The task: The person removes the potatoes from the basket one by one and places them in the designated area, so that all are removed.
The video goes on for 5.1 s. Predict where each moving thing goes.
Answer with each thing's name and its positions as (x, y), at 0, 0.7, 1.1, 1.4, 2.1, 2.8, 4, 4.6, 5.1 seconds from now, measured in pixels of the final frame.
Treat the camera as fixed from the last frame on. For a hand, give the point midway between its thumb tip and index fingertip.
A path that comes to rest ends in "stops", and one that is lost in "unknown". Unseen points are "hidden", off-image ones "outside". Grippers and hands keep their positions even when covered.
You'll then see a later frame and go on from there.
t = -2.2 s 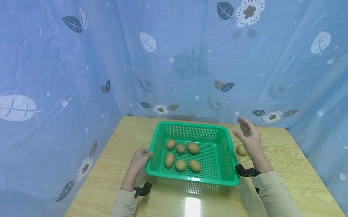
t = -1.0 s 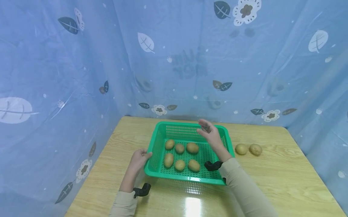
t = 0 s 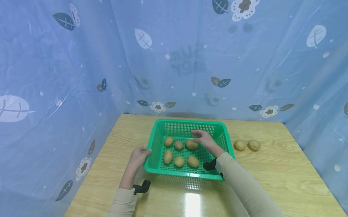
large oval potato: (191, 145) (191, 145) (191, 145) (191, 144) (191, 143) (191, 133) (197, 125) (202, 125) (212, 125)
right hand: (192, 136) (192, 141) (192, 143) (192, 143) (191, 141) (190, 132) (196, 125) (202, 124) (212, 124)

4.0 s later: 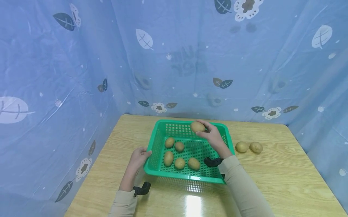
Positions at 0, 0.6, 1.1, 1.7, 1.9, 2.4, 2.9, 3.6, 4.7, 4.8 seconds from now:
large oval potato: (198, 127) (203, 127) (213, 127) (237, 129) (245, 131) (263, 139) (271, 147) (271, 152) stops
right hand: (197, 126) (203, 126) (214, 126) (239, 127) (249, 130) (267, 137) (277, 145) (276, 148) stops

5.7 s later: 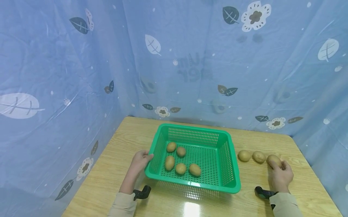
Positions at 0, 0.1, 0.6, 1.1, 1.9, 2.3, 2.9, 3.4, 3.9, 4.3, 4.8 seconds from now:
right hand: (282, 160) (282, 161) (285, 155) (269, 143) (247, 133) (232, 132) (211, 132) (199, 134) (193, 146) (194, 157) (194, 164)

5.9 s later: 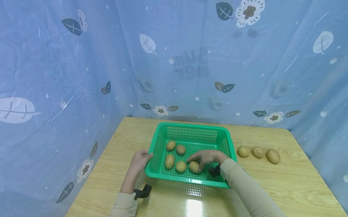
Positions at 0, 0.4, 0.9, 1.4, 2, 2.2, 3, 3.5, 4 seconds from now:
medium yellowish potato: (195, 168) (195, 167) (194, 166) (193, 161) (193, 149) (194, 145) (201, 133) (208, 129) (224, 127)
right hand: (193, 167) (193, 169) (193, 167) (192, 161) (192, 149) (192, 145) (201, 131) (208, 127) (226, 125)

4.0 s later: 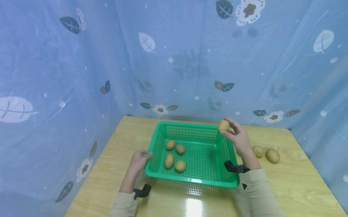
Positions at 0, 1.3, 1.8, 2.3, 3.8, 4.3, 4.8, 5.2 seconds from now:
medium yellowish potato: (223, 126) (274, 150) (288, 156) (289, 162) hidden (288, 161) stops
right hand: (225, 124) (278, 147) (292, 154) (294, 158) unknown

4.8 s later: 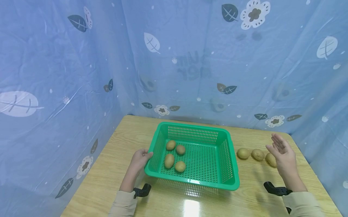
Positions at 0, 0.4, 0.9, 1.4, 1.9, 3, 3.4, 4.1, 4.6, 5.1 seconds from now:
right hand: (274, 140) (255, 138) (235, 135) (222, 135) (208, 132) (181, 152) (181, 157) (180, 164) (180, 167) (180, 168)

